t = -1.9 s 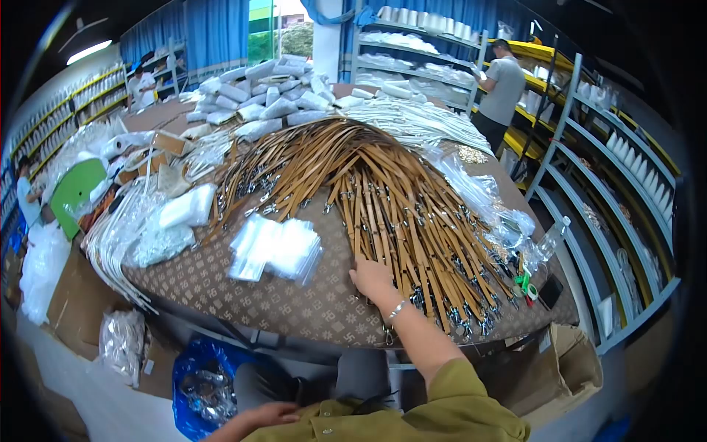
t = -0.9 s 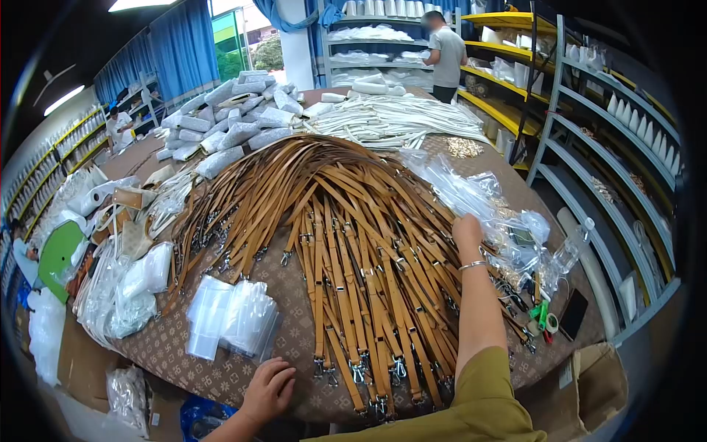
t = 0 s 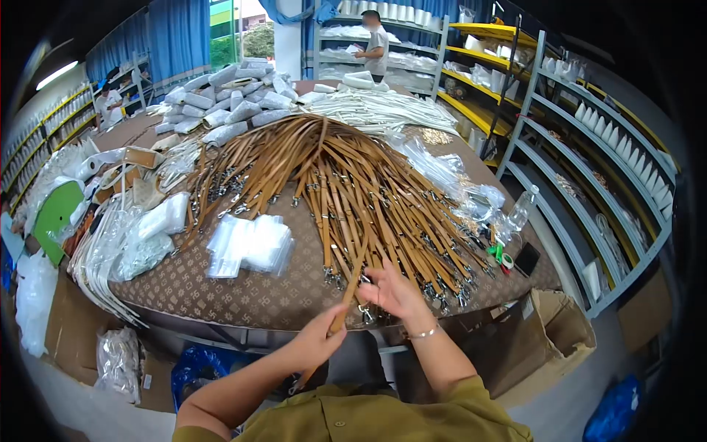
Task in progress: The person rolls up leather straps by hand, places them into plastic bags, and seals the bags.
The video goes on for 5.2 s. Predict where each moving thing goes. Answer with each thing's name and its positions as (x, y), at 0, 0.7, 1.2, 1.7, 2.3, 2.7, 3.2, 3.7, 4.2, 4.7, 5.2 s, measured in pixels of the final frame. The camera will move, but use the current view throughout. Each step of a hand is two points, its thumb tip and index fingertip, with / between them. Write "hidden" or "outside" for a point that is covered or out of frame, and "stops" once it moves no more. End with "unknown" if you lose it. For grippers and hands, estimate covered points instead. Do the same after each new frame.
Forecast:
tan leather strap with metal clasps: (358, 265) (350, 235) (400, 308) (410, 234) (302, 346) (291, 350) (239, 316) (291, 330) (278, 354) (284, 356) (243, 316)
left hand: (343, 332)/(346, 309) (345, 371)/(355, 341) (360, 322)/(380, 302) (265, 195)/(273, 181) (272, 363)/(277, 338) (250, 389)/(260, 396) (198, 284)/(211, 265) (287, 345)/(297, 340) (258, 361)/(282, 378) (262, 358)/(290, 376) (223, 310)/(245, 304)
right hand: (381, 262)/(365, 274) (364, 261)/(351, 261) (425, 320)/(424, 316) (578, 342)/(578, 334) (339, 361)/(326, 346) (346, 312)/(340, 303) (283, 354)/(278, 351) (301, 325)/(295, 317) (295, 352)/(276, 337) (306, 357)/(292, 343) (280, 347)/(272, 344)

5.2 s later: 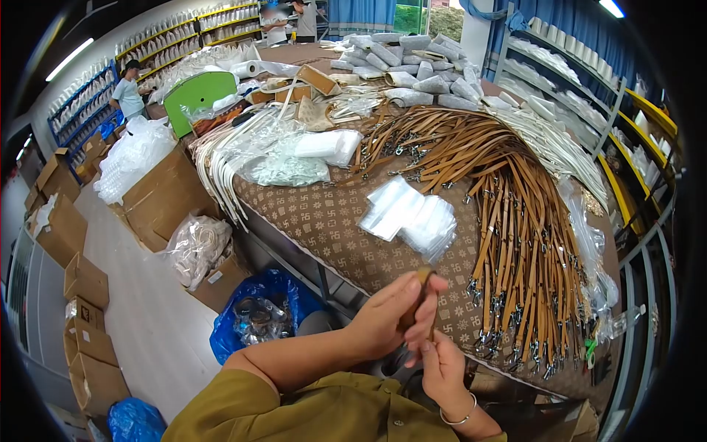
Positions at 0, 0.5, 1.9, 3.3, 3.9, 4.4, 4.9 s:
tan leather strap with metal clasps: (421, 298) (438, 343) (426, 314) (422, 318) (411, 271) (390, 257) (434, 312)
left hand: (421, 289)/(445, 294) (430, 349)/(424, 345) (437, 327)/(427, 317) (410, 294)/(438, 324) (381, 243)/(426, 250) (377, 236)/(409, 231) (441, 326)/(428, 314)
right hand: (426, 342)/(418, 335) (453, 349)/(460, 341) (440, 357)/(450, 347) (433, 343)/(430, 331) (427, 340)/(425, 331) (423, 349)/(425, 340) (444, 361)/(453, 356)

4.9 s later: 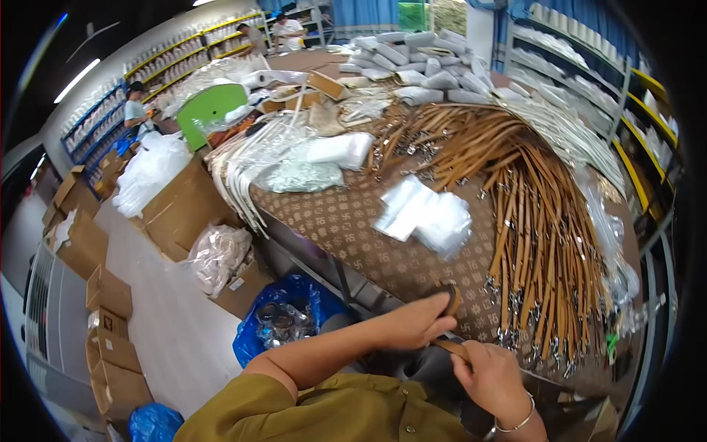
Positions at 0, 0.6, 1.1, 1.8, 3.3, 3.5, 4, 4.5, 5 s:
tan leather strap with metal clasps: (446, 311) (445, 344) (455, 323) (459, 292) (458, 290) (459, 289) (471, 307) (455, 326) (451, 322)
small clear zip bag: hidden hidden hidden hidden (406, 203) (409, 205) (465, 258) (461, 266) (459, 266)
left hand: (453, 325)/(441, 313) (444, 356)/(442, 361) (447, 318)/(461, 325) (442, 296)/(457, 278) (393, 201)/(391, 200) (394, 203)/(392, 200) (447, 294)/(453, 286) (453, 302)/(453, 298) (458, 299)/(453, 296)
right hand: (456, 361)/(465, 355) (463, 340)/(467, 323) (427, 349)/(473, 296) (447, 303)/(472, 273) (449, 300)/(472, 275) (449, 299)/(472, 275) (462, 316)/(483, 290) (445, 336)/(465, 305) (441, 334)/(468, 299)

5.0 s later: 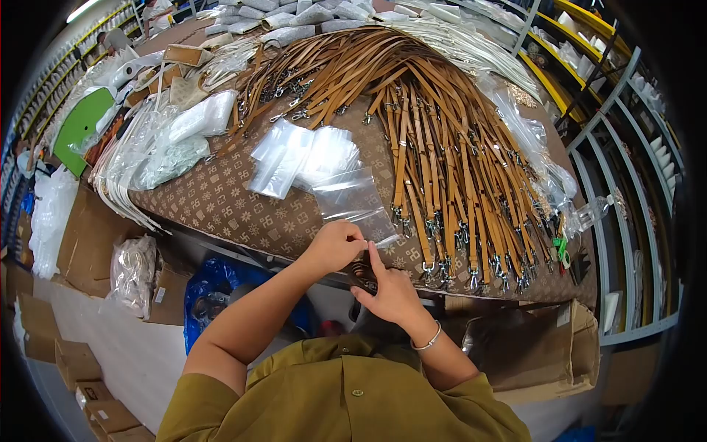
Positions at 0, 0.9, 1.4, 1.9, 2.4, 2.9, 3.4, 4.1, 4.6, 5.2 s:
tan leather strap with metal clasps: (363, 274) (364, 275) (379, 266) (352, 267) (340, 262) (338, 255) (366, 299) (369, 296) (383, 286) (384, 298)
small clear zip bag: (353, 208) (369, 219) (368, 223) (341, 254) (334, 255) (333, 247) (374, 296) (376, 293) (385, 283) (385, 293)
left hand: (363, 245)/(357, 243) (368, 217)/(367, 214) (375, 245)/(371, 242) (352, 256)/(359, 250) (349, 263)/(358, 256) (335, 259)/(357, 253) (369, 268)/(369, 227) (379, 274)/(378, 266) (378, 271)/(378, 262) (369, 277)/(359, 276)
right hand: (356, 291)/(375, 242) (357, 289)/(370, 247) (372, 274)/(393, 237) (347, 288)/(363, 256) (351, 301)/(365, 249) (382, 278)/(380, 255) (399, 267)/(393, 264) (393, 266)/(390, 261) (395, 262)/(393, 257) (402, 265)/(399, 261)

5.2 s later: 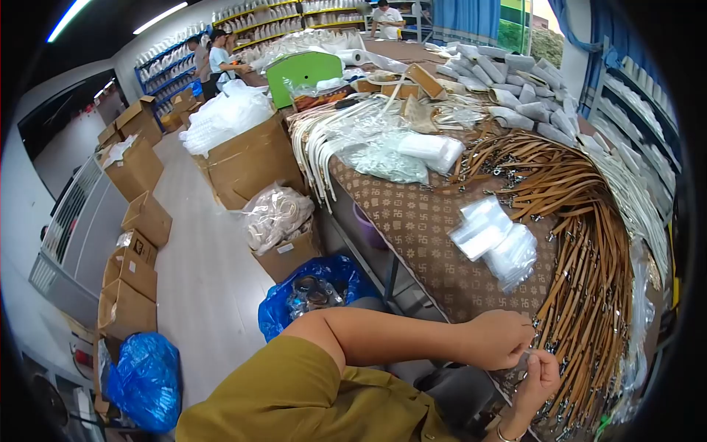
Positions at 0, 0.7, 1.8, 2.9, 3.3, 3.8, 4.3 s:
tan leather strap with metal clasps: (510, 373) (486, 361) (299, 273) hidden hidden hidden hidden
small clear zip bag: (514, 370) (498, 362) (311, 268) hidden hidden hidden hidden
tan leather strap with metal clasps: hidden hidden hidden (557, 289) (561, 287) (559, 298) (598, 354)
left hand: (517, 352)/(514, 347) (478, 339)/(475, 331) (294, 259)/(292, 254) outside (478, 382)/(499, 372) (537, 325)/(537, 322) (458, 425)/(471, 421)
right hand: (532, 358)/(532, 355) (542, 365)/(540, 364) (430, 307)/(430, 305) (534, 323)/(542, 324) (551, 320)/(556, 317) (498, 393)/(496, 394) (602, 367)/(592, 358)

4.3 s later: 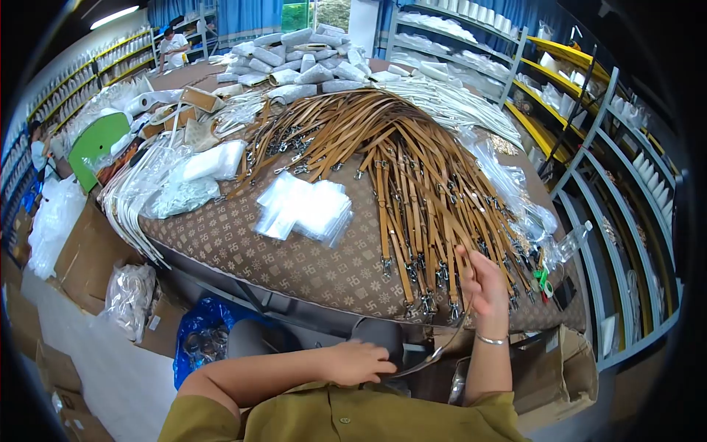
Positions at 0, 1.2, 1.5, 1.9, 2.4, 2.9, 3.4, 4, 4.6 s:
tan leather strap with metal clasps: (460, 243) (288, 369) (295, 345) (320, 314) (299, 309) (333, 312) (335, 311) (307, 298) (336, 317)
left hand: (376, 380)/(387, 368) (282, 377)/(287, 375) (268, 355)/(274, 361) (297, 338)/(305, 342) (289, 271)/(297, 260) (334, 322)/(344, 320) (330, 316)/(345, 324) (320, 286)/(318, 274) (324, 313)/(345, 326)
right hand: (478, 248)/(461, 248) (315, 376)/(312, 366) (338, 349)/(335, 344) (355, 307)/(353, 297) (320, 355)/(317, 351) (362, 320)/(361, 311) (356, 311)/(345, 297) (342, 369)/(349, 364) (350, 325)/(343, 312)

